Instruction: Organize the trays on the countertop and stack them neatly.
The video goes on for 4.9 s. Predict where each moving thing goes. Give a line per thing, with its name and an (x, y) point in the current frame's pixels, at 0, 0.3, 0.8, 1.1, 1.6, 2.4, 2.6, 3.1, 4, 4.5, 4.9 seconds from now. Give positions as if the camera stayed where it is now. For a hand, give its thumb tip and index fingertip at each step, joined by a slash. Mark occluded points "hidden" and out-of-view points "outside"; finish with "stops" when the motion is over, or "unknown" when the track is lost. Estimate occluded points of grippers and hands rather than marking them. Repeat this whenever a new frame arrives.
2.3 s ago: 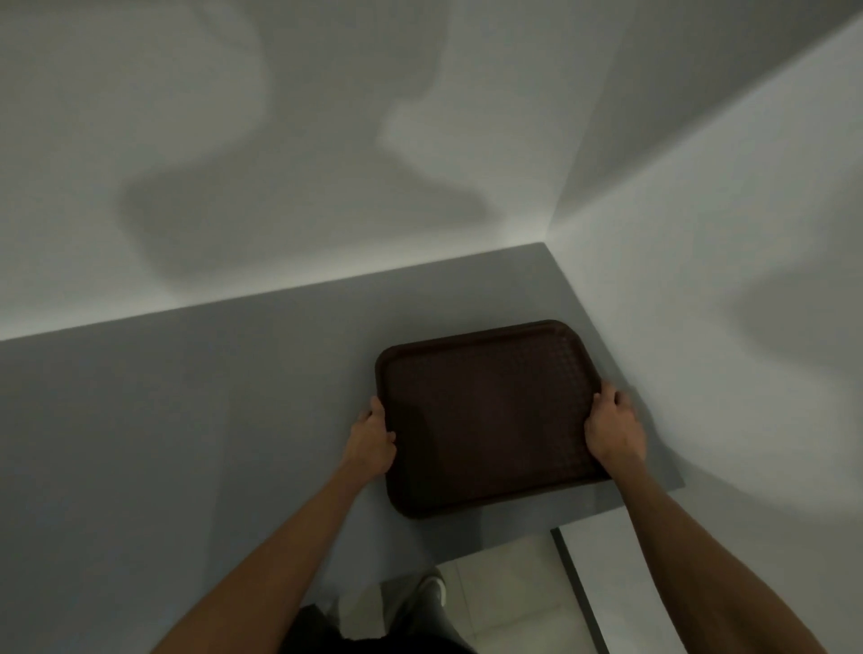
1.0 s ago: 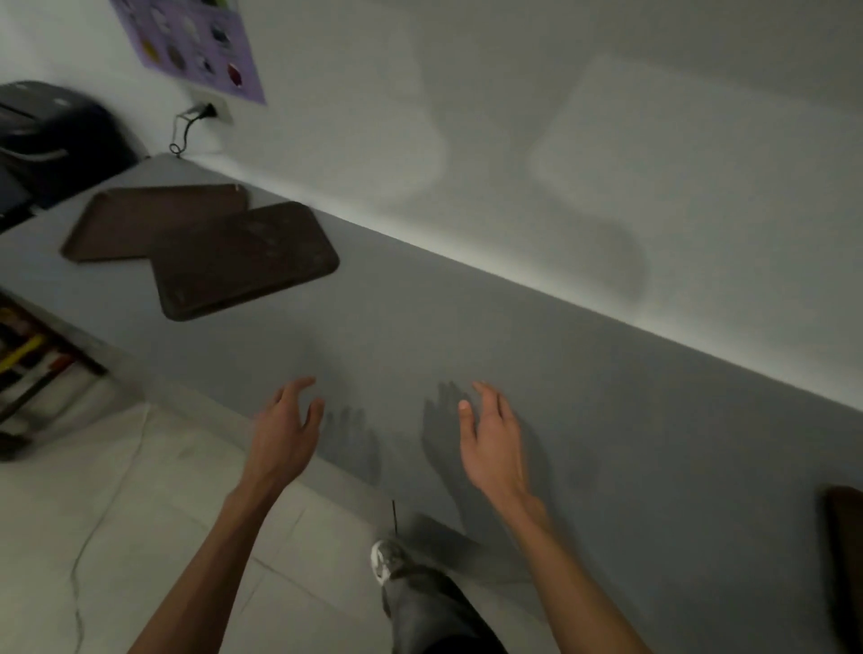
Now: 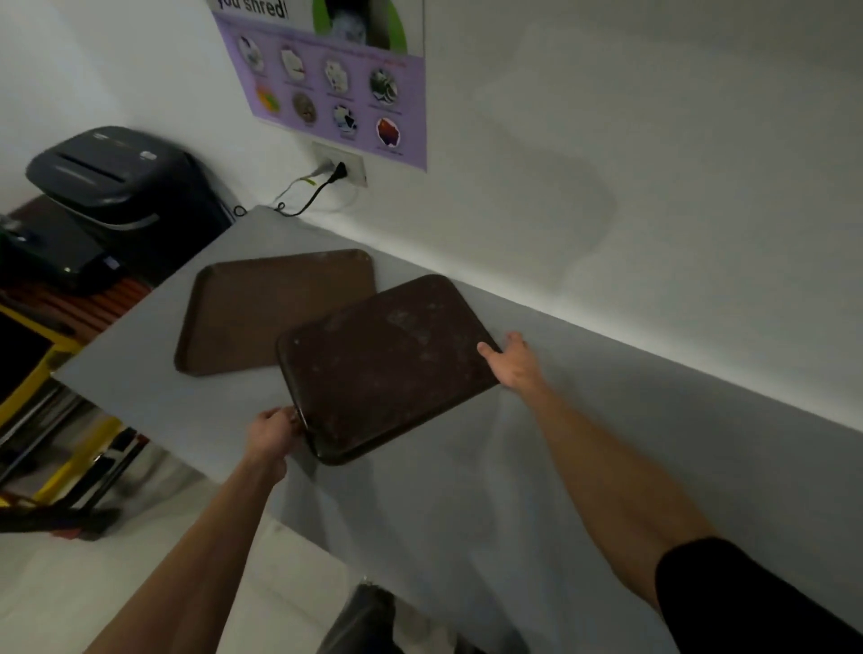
scuffed dark brown tray: (387, 364) (388, 377) (431, 327) (466, 371) (542, 435) outside outside outside outside outside outside
left hand: (292, 422)/(302, 421) (281, 384)/(299, 389) (280, 314)/(319, 324) (326, 332)/(335, 330) (442, 398)/(457, 386) outside outside outside outside outside outside
right hand: (479, 343)/(509, 343) (469, 341)/(492, 351) (562, 311)/(523, 318) (607, 362)/(600, 366) (744, 577)/(718, 566) outside outside unknown

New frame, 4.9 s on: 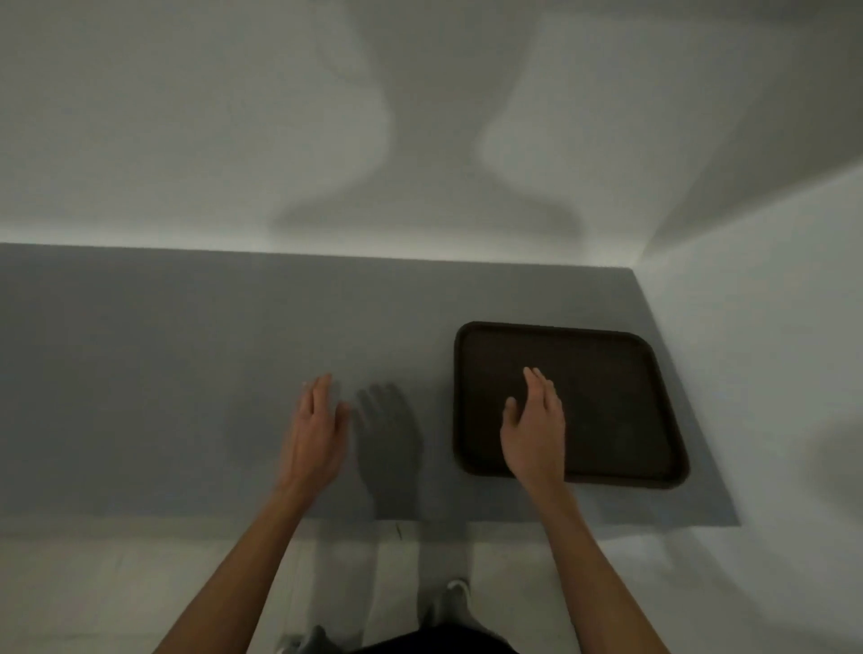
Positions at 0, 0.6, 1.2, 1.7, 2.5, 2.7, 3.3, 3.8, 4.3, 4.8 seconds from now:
lighter brown plastic tray: outside outside outside outside outside outside outside outside (261, 440) (485, 456)
left hand: (339, 406)/(326, 386) outside outside outside outside outside outside outside (163, 353)/(205, 371) (368, 396)/(376, 404)
right hand: (512, 399)/(530, 371) (91, 440)/(107, 408) outside outside outside outside outside outside (341, 637)/(347, 601) (653, 589)/(648, 581)

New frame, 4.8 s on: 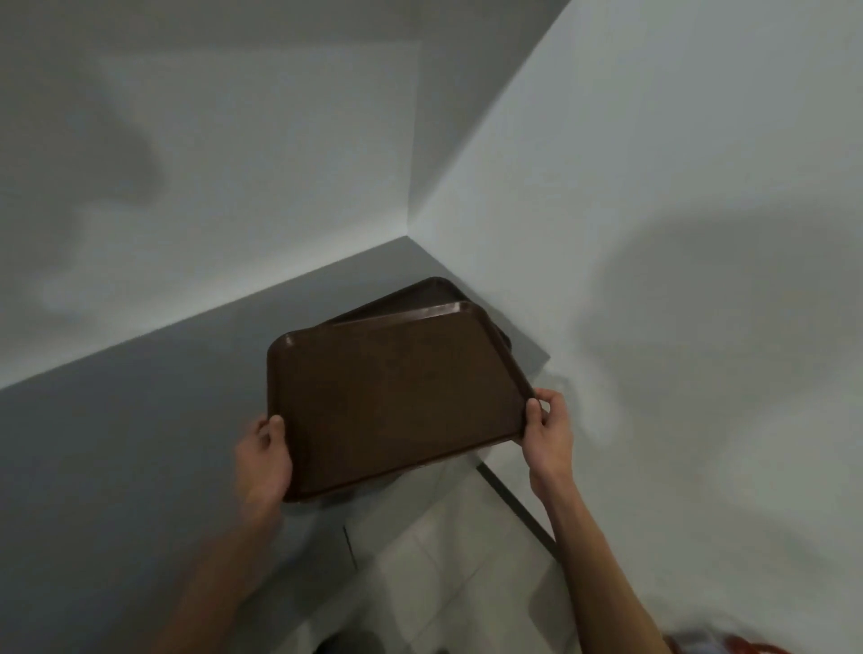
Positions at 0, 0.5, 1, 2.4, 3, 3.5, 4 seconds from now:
lighter brown plastic tray: (396, 399) (423, 359) (416, 348) (363, 312) (370, 298) (385, 280) (386, 283)
left hand: (274, 416)/(283, 424) (340, 398)/(333, 404) (345, 388)/(325, 374) (350, 381)/(298, 366) (358, 377)/(354, 351) (366, 343)/(369, 326) (367, 344)/(373, 324)
right hand: (535, 399)/(530, 395) (529, 346)/(527, 345) (502, 333)/(499, 310) (450, 313)/(438, 310) (435, 338)/(414, 313) (455, 300)/(423, 289) (457, 307)/(426, 294)

